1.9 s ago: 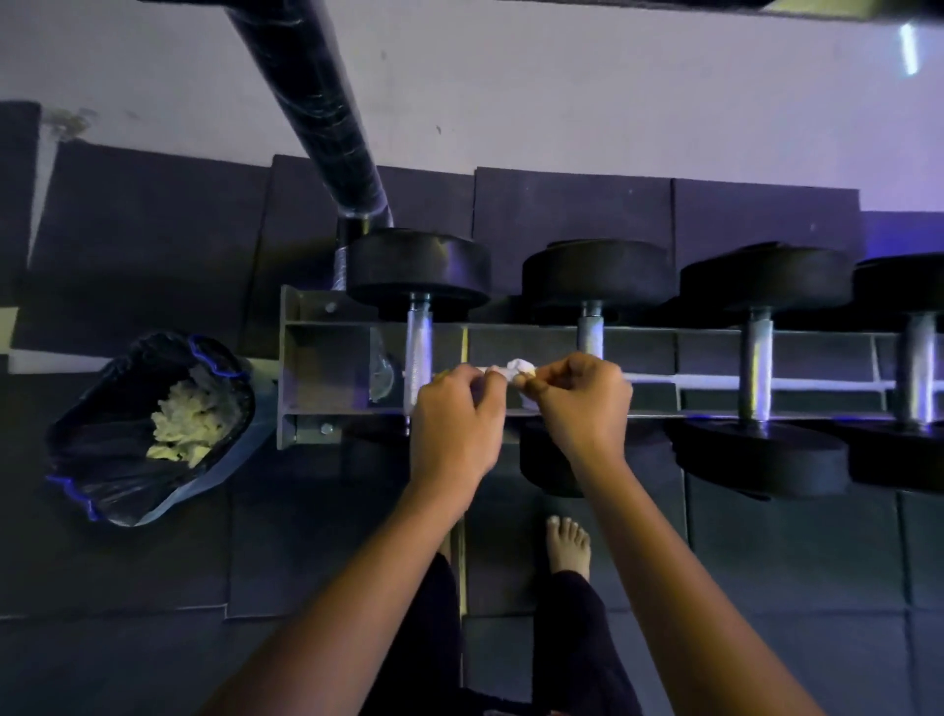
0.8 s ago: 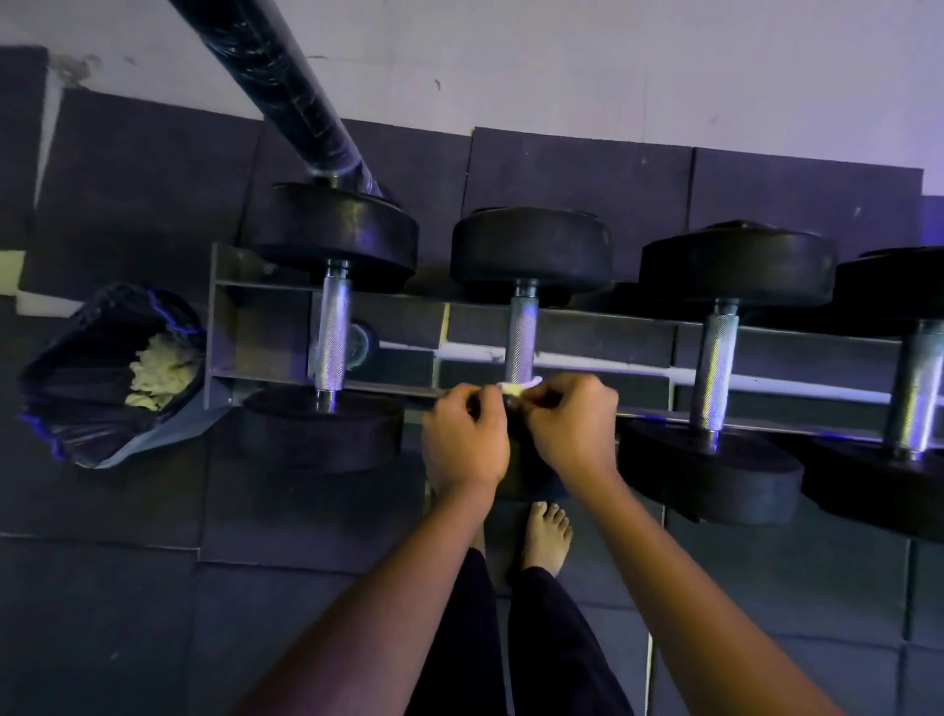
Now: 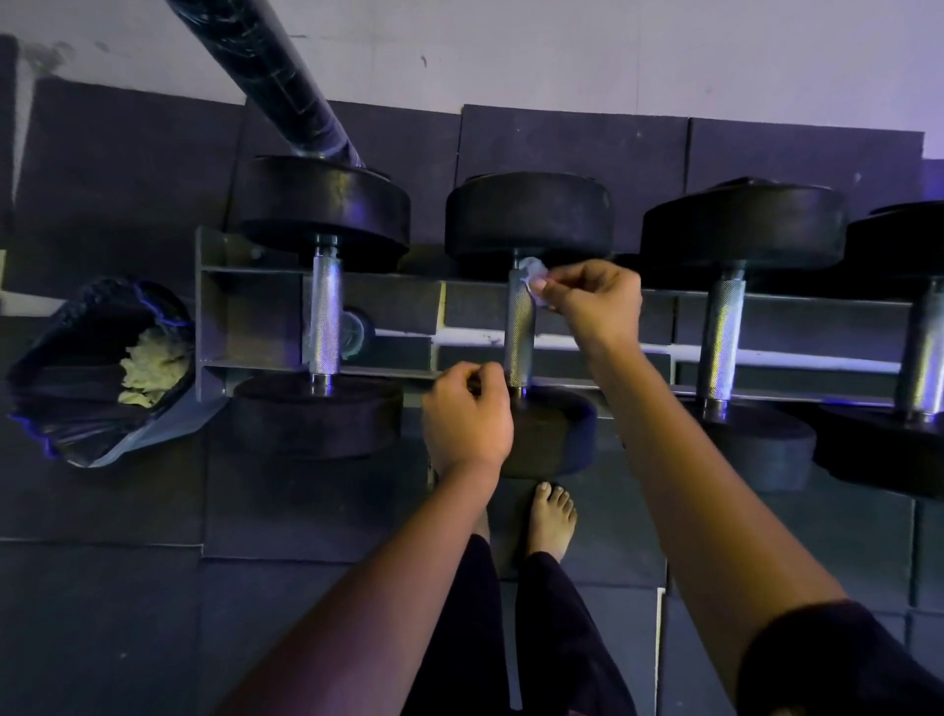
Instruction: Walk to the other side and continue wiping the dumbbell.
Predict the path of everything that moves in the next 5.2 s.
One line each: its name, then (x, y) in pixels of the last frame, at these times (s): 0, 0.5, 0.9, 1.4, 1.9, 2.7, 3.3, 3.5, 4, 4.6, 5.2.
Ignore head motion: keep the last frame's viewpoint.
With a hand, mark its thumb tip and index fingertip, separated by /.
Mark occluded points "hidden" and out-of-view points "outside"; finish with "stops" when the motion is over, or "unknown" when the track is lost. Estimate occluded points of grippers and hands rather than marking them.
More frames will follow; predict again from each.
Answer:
small white wipe: (533, 276) (520, 276) (512, 338) (525, 344) (519, 354) (530, 281) (521, 272) (525, 273) (522, 371) (526, 278) (529, 283)
right hand: (532, 283)/(541, 282) (525, 283)/(534, 278) (523, 344)/(522, 344) (526, 352)/(532, 348) (526, 361)/(530, 359) (522, 294)/(535, 293) (525, 274)/(533, 282) (529, 275)/(535, 283) (530, 379)/(532, 382) (519, 268)/(533, 277) (521, 273)/(537, 285)

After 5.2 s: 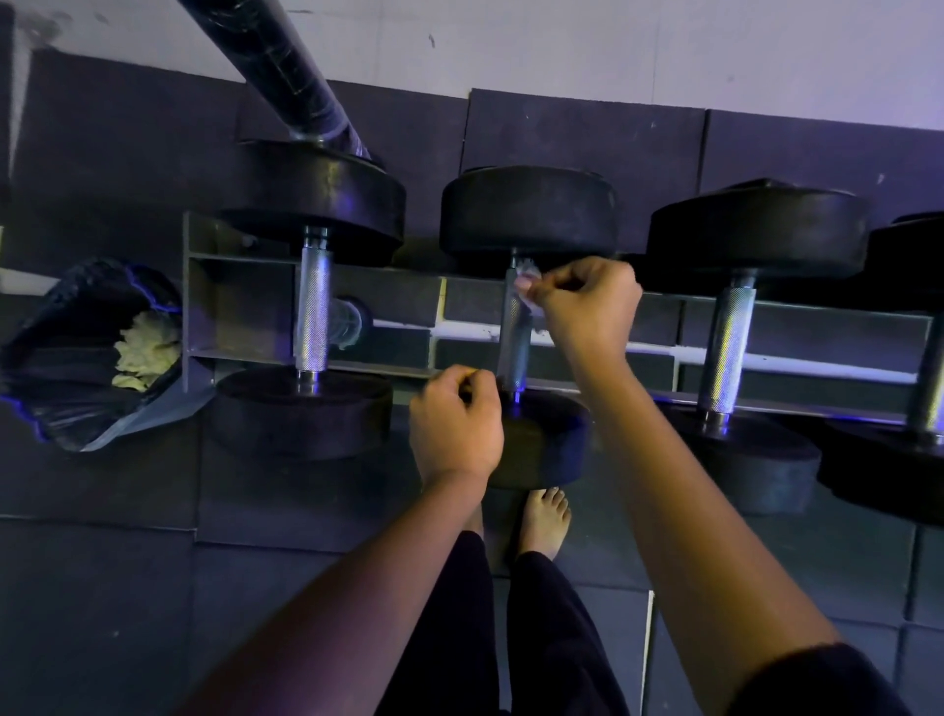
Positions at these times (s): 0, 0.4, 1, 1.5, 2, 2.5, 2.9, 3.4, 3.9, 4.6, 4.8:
small white wipe: (527, 283) (521, 316) (521, 291) (535, 363) (798, 341) (751, 370) (740, 349) (755, 294) (753, 295) (755, 293) (732, 371)
left hand: (477, 371)/(494, 386) (477, 371)/(494, 384) (477, 371)/(494, 386) (505, 352)/(506, 382) (746, 366)/(730, 383) (727, 373)/(731, 410) stops
right hand: (518, 272)/(535, 286) (515, 323)/(532, 326) (517, 293)/(531, 301) (534, 373)/(546, 375) (785, 345)/(806, 354) (750, 376)/(758, 377) (740, 357)/(758, 361) (760, 295)/(771, 300) (754, 303)/(763, 308) (757, 293)/(771, 301) (736, 378)/(750, 389)

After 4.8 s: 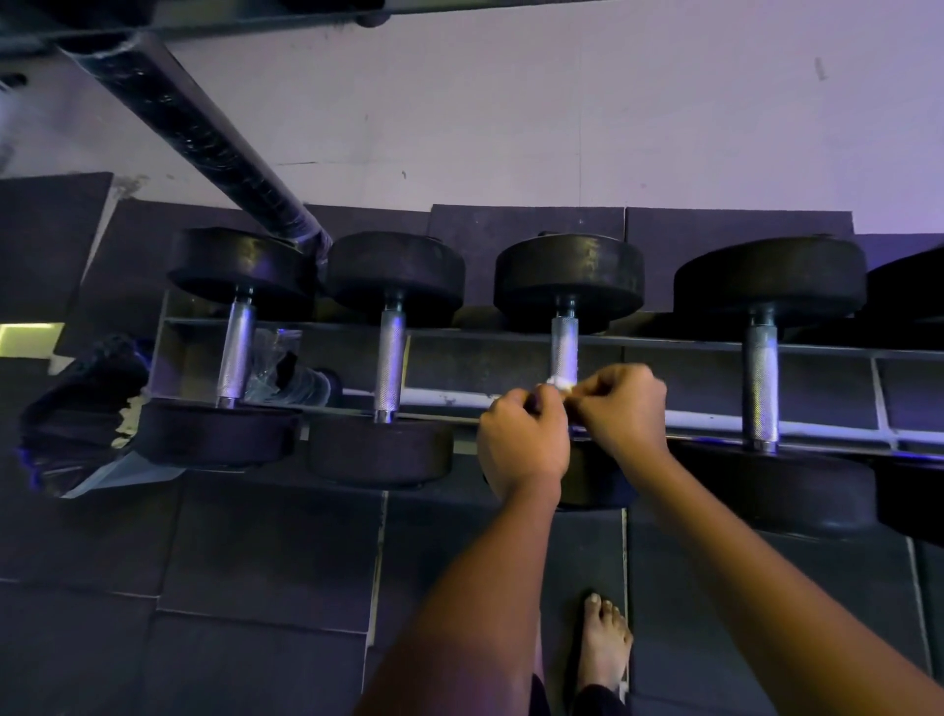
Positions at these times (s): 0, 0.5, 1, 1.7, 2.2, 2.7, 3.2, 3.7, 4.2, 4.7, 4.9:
small white wipe: (561, 385) (561, 349) (579, 331) (572, 398) (558, 354) (557, 341) (546, 339) (548, 328) (565, 320) (569, 335) (567, 339)
right hand: (567, 393)/(575, 400) (566, 360)/(572, 366) (576, 343)/(585, 344) (568, 410)/(583, 412) (569, 362)/(569, 363) (562, 348)/(568, 351) (556, 339)/(555, 342) (565, 329)/(560, 330) (566, 318)/(578, 318) (570, 339)/(581, 337) (565, 347)/(579, 349)

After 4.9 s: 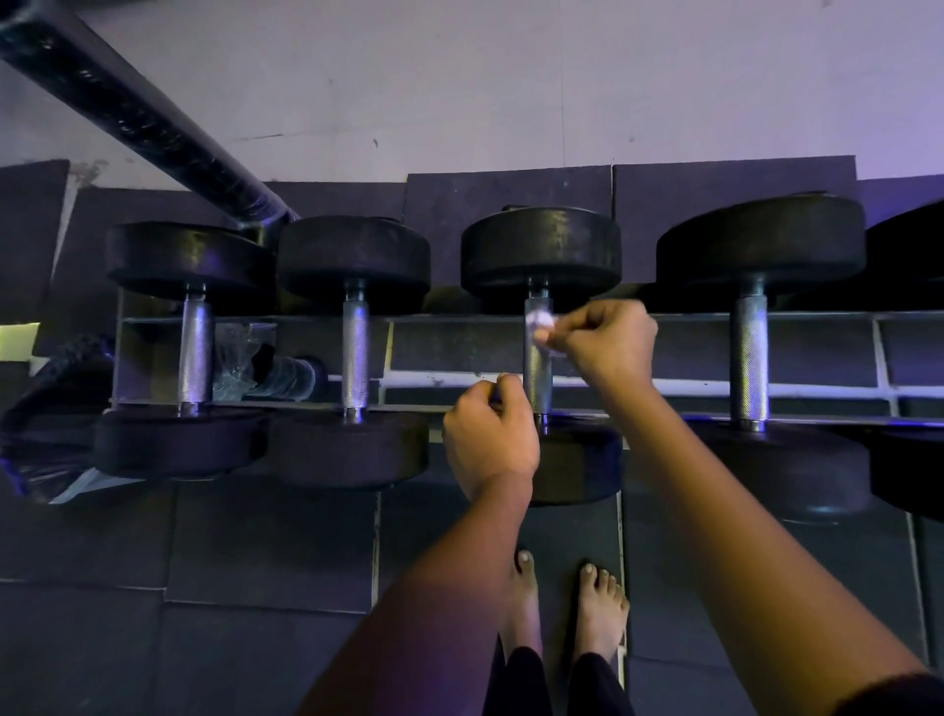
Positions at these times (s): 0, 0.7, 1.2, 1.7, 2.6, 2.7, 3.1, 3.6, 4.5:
small white wipe: (540, 322) (539, 302) (542, 305) (544, 308) (546, 326) (544, 303) (543, 371) (545, 389) (541, 346)
right hand: (539, 330)/(553, 332) (543, 296)/(549, 303) (544, 298)/(552, 309) (539, 307)/(553, 321) (545, 330)/(555, 336) (544, 297)/(554, 300) (541, 377)/(553, 385) (547, 399)/(559, 404) (538, 351)/(553, 363)

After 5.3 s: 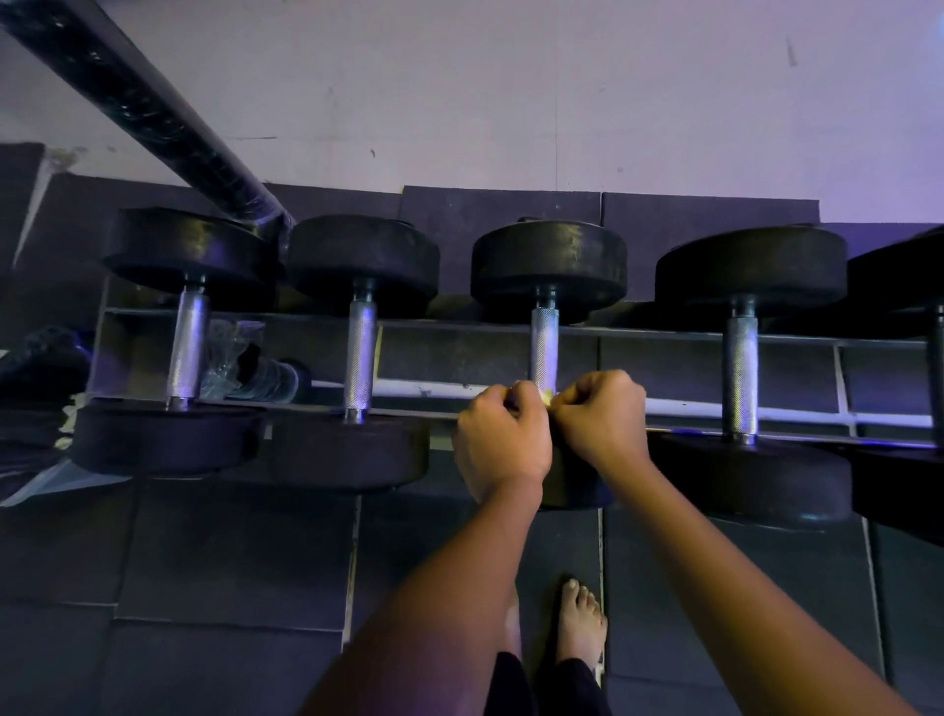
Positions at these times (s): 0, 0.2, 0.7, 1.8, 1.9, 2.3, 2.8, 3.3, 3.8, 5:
small white wipe: (547, 397) (548, 398) (645, 378) (750, 388) (748, 403) (761, 338) (756, 330) (759, 348) (747, 411) (753, 402)
left hand: (516, 382)/(531, 414) (518, 379)/(533, 413) (626, 365)/(633, 405) (715, 394)/(740, 422) (713, 394)/(732, 417) (718, 393)/(744, 420) (716, 394)/(732, 424) (714, 395)/(730, 420) (720, 395)/(731, 420) (724, 392)/(737, 416)
right hand: (551, 404)/(556, 415) (551, 403)/(559, 416) (640, 382)/(656, 395) (749, 398)/(766, 406) (751, 417)/(765, 419) (749, 341)/(766, 347) (752, 323)/(765, 328) (754, 353)/(767, 359) (763, 416)/(769, 418) (752, 408)/(769, 410)

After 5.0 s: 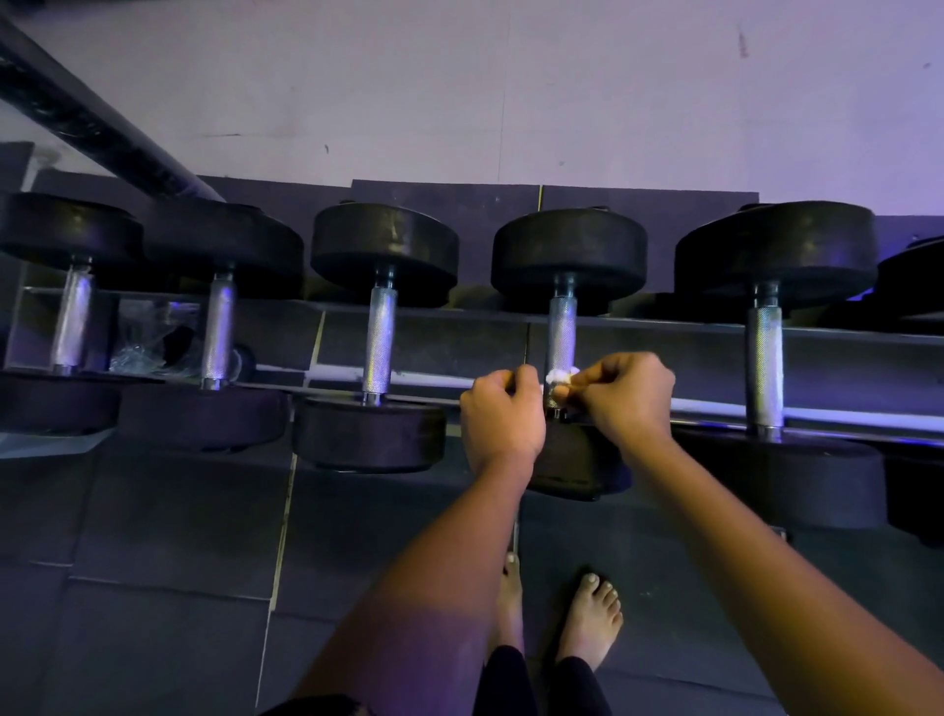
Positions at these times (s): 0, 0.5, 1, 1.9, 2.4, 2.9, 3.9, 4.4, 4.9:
small white wipe: (561, 378) (564, 387) (577, 384) (575, 320) (554, 307) (534, 327) (539, 335) (557, 303) (567, 302)
left hand: (521, 366)/(540, 390) (521, 366)/(542, 392) (520, 369)/(539, 394) (521, 368)/(540, 393) (521, 369)/(537, 398) (502, 370)/(518, 400) (502, 370)/(518, 401) (507, 368)/(526, 393) (507, 366)/(526, 392)
right hand: (562, 384)/(571, 385) (562, 397)/(576, 397) (580, 399)/(576, 392) (575, 329)/(577, 321) (565, 307)/(564, 302) (551, 326)/(543, 322) (553, 343)/(548, 347) (562, 306)/(568, 306) (573, 303)/(571, 306)

